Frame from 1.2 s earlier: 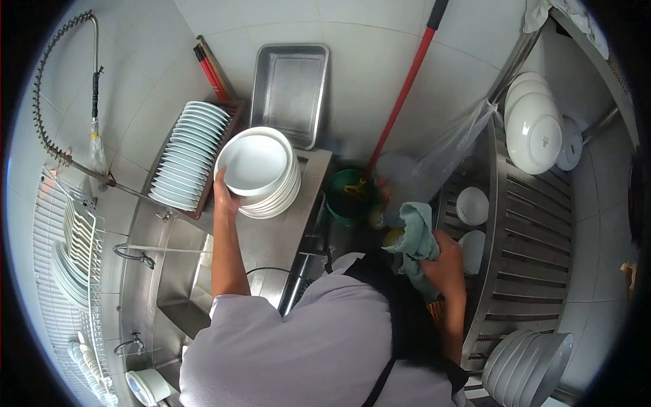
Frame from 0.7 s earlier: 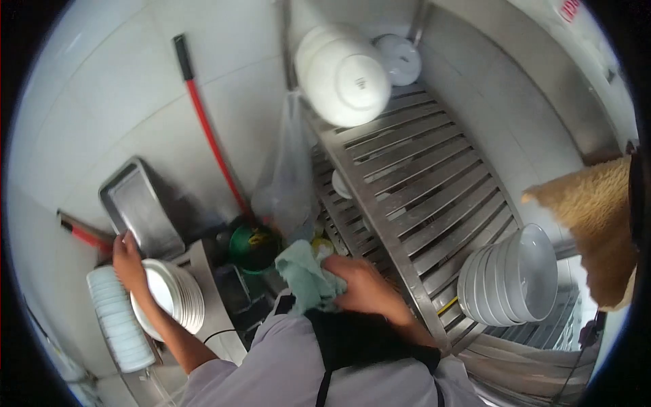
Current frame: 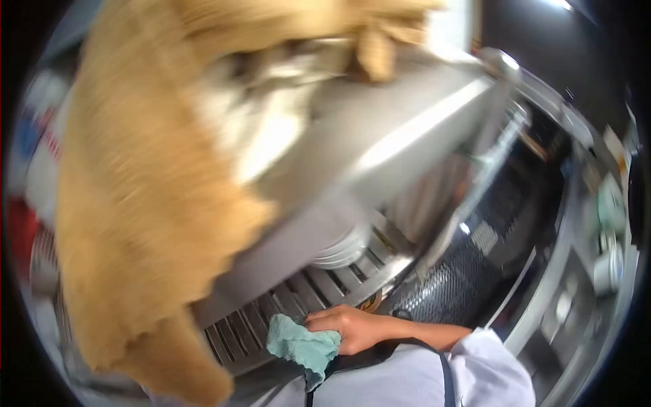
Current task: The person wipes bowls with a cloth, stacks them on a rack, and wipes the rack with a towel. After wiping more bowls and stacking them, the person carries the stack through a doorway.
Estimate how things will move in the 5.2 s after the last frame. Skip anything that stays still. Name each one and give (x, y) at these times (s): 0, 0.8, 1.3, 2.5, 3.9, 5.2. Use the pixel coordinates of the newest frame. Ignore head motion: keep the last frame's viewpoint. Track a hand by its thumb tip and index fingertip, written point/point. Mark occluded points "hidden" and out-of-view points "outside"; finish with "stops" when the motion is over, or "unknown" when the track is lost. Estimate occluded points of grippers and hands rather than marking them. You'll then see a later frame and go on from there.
green cloth: (303, 346) (299, 388) outside outside outside outside
white bowl: (161, 364) (152, 368) (216, 376) outside outside hidden
left hand: (128, 292)/(122, 292) (105, 288)/(108, 292) outside/(215, 403) outside outside unknown
right hand: (326, 351)/(308, 338) (329, 366)/(314, 358) outside outside outside outside

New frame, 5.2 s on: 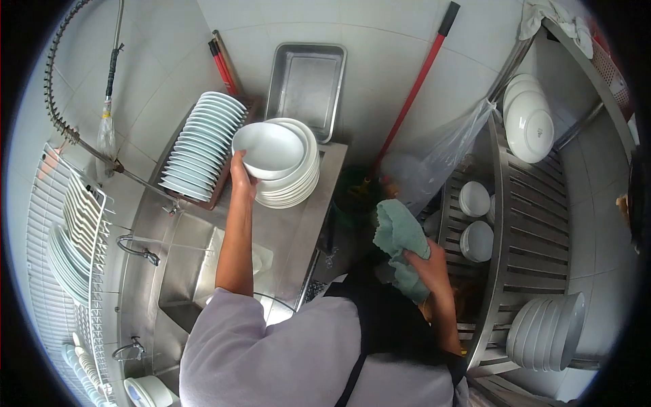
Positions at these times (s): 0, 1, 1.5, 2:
green cloth: (402, 244) (371, 164) (395, 213) hidden
white bowl: (267, 151) (340, 177) (340, 177) hidden
left hand: (242, 150)/(249, 149) (222, 190)/(231, 196) (534, 258)/(526, 269) unknown
right hand: (408, 253)/(411, 240) (304, 191)/(307, 172) (509, 360)/(517, 362) (522, 364)/(523, 362)

